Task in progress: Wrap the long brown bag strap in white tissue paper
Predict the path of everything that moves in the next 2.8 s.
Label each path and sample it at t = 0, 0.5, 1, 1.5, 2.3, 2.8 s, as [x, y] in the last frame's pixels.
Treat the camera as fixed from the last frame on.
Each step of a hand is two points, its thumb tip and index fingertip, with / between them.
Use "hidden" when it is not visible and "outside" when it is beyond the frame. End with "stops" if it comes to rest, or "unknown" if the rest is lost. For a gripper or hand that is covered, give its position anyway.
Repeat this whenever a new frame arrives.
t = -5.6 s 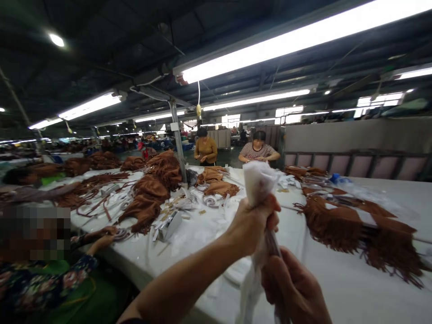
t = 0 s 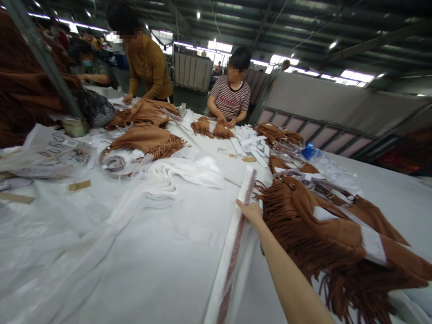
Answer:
long brown strap in white tissue paper: [232, 250] [221, 305] outside outside outside outside
right hand: [238, 201]/[246, 206] outside outside outside outside outside

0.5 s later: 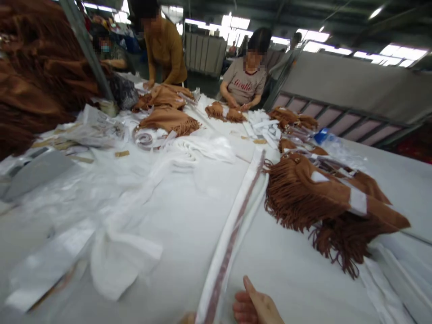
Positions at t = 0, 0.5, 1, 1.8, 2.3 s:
long brown strap in white tissue paper: [234, 235] [219, 284] [213, 316] outside outside
right hand: [243, 275]/[234, 298] [199, 321]/outside outside outside outside

